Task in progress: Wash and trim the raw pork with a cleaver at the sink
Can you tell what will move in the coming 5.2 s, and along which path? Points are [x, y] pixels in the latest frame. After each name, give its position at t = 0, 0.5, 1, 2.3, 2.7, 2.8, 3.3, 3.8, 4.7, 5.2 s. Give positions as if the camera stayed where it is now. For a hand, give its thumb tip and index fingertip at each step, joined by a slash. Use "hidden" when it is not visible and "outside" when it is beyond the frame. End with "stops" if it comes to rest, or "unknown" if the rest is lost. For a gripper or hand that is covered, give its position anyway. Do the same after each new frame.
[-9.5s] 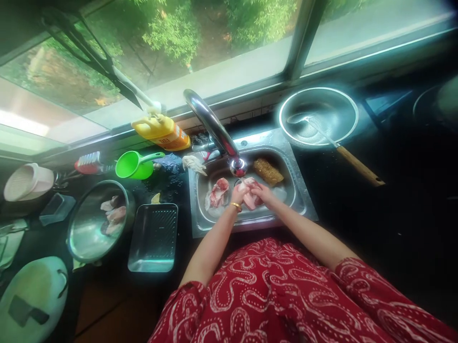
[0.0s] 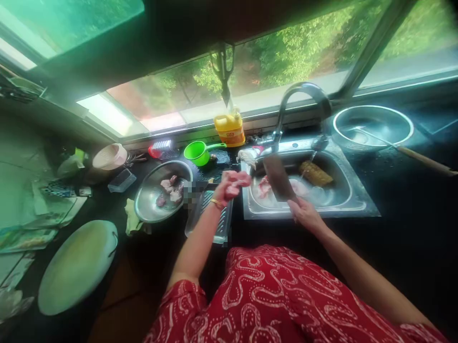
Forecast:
steel cleaver: [279, 179] [267, 214] [260, 224] [286, 195] [278, 195] [273, 199] [260, 202] [263, 202] [258, 201] [254, 212]
raw pork piece with skin and fat: [235, 183] [257, 221] [255, 232] [233, 218] [233, 218] [233, 218] [243, 213] [252, 206] [253, 213] [249, 223]
small lean red pork piece: hidden hidden hidden [250, 208] [180, 184] stops
left hand: [235, 181]/[234, 178] [252, 216]/[254, 222] [252, 229]/[248, 238] [262, 210]/[255, 204] [201, 193]/[198, 195] [225, 211]/[221, 216] [248, 221]/[237, 213] [259, 212]/[248, 201] [257, 217]/[249, 207] [258, 215]/[248, 211]
right hand: [285, 201]/[291, 208] [290, 224]/[290, 227] [282, 232]/[284, 234] [303, 208]/[302, 210] [295, 210]/[295, 213] [289, 212]/[289, 215] [273, 212]/[273, 215] [278, 214]/[277, 217] [277, 216]/[273, 215] [279, 228]/[270, 219]

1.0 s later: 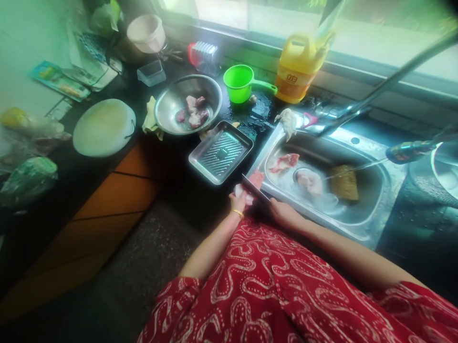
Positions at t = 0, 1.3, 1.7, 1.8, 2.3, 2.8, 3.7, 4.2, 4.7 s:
steel cleaver: [255, 190] [298, 183] [291, 177] [283, 178] [269, 173] [272, 175] [268, 171] [257, 178] [257, 177]
raw pork piece with skin and fat: [246, 192] [235, 170] [235, 170] [236, 171] [246, 173] [258, 172] [255, 178] [246, 183] [248, 181]
small lean red pork piece: hidden [254, 173] [205, 110] stops
left hand: [245, 189]/[238, 193] [266, 181]/[263, 172] [221, 128]/[216, 129] [232, 160]/[226, 162] [247, 182]/[241, 169] [262, 181]/[258, 166] [257, 183]/[256, 171] [258, 182]/[253, 174] [258, 179]/[253, 174]
right hand: [270, 207]/[270, 210] [305, 203]/[302, 204] [297, 199]/[294, 202] [290, 197]/[287, 200] [274, 188]/[272, 190] [278, 193]/[274, 195] [276, 193]/[272, 191] [270, 203]/[267, 192] [269, 202]/[265, 191]

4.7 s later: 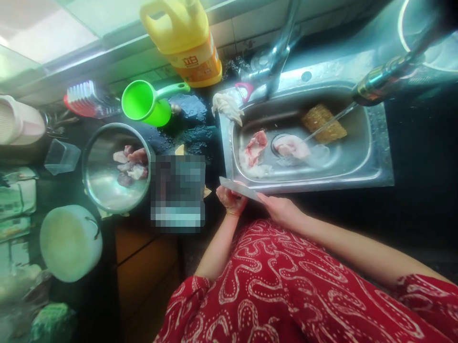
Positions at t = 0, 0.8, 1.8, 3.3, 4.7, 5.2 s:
steel cleaver: [240, 189] [242, 180] [243, 169] [234, 180] [238, 188] [229, 180]
raw pork piece with skin and fat: [235, 194] [233, 184] [230, 176] [229, 185] [225, 183] [222, 186]
left hand: [242, 189]/[234, 187] [236, 184]/[229, 184] [229, 175]/[224, 174] [230, 183]/[227, 180] [221, 181]/[221, 181] [219, 182]/[218, 178]
right hand: [267, 207]/[256, 196] [260, 198]/[251, 190] [257, 182]/[252, 182] [263, 192]/[256, 190] [263, 201]/[253, 195] [258, 198]/[250, 195]

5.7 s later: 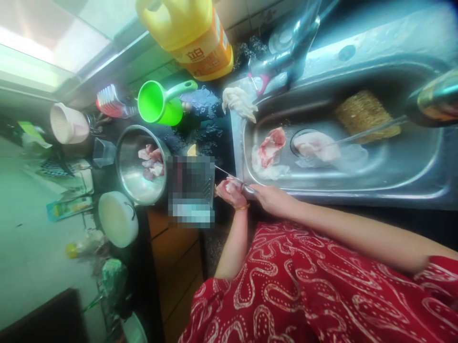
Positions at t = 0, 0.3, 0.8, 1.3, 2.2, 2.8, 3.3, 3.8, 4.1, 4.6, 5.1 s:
steel cleaver: [234, 178] [234, 181] [233, 182] [251, 170] [248, 185] [255, 182] [248, 176] [245, 170] [254, 183] [247, 191] [230, 186]
raw pork piece with skin and fat: [233, 186] [233, 187] [233, 185] [236, 202] [241, 201] [245, 186] [239, 178] [236, 181] [247, 183] [241, 187] [241, 180]
left hand: [228, 187]/[229, 183] [229, 186]/[232, 183] [228, 189]/[231, 184] [233, 205]/[221, 197] [240, 195]/[237, 198] [250, 201]/[247, 204] [238, 191]/[235, 187] [234, 190]/[242, 192] [243, 188]/[250, 191] [245, 194]/[249, 194] [242, 190]/[246, 192]
right hand: [259, 198]/[253, 196] [257, 195]/[252, 195] [256, 195]/[253, 195] [271, 186]/[274, 194] [264, 202]/[263, 208] [273, 196]/[276, 203] [267, 190]/[266, 194] [263, 188]/[260, 187] [275, 205]/[276, 207] [265, 208]/[260, 204] [250, 200]/[244, 193]

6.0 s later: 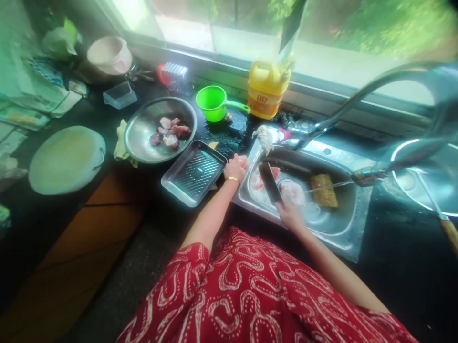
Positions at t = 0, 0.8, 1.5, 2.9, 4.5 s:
steel cleaver: [270, 182] [241, 198] [233, 192] [237, 181] [231, 174]
raw pork piece with skin and fat: [242, 162] [234, 191] hidden [232, 190] [233, 184]
left hand: [243, 169]/[235, 155] [231, 196]/[228, 186] unknown
right hand: [276, 203]/[272, 202] [262, 217]/[255, 209] [256, 209]/[249, 201] [249, 199]/[247, 193] [250, 187]/[242, 184]

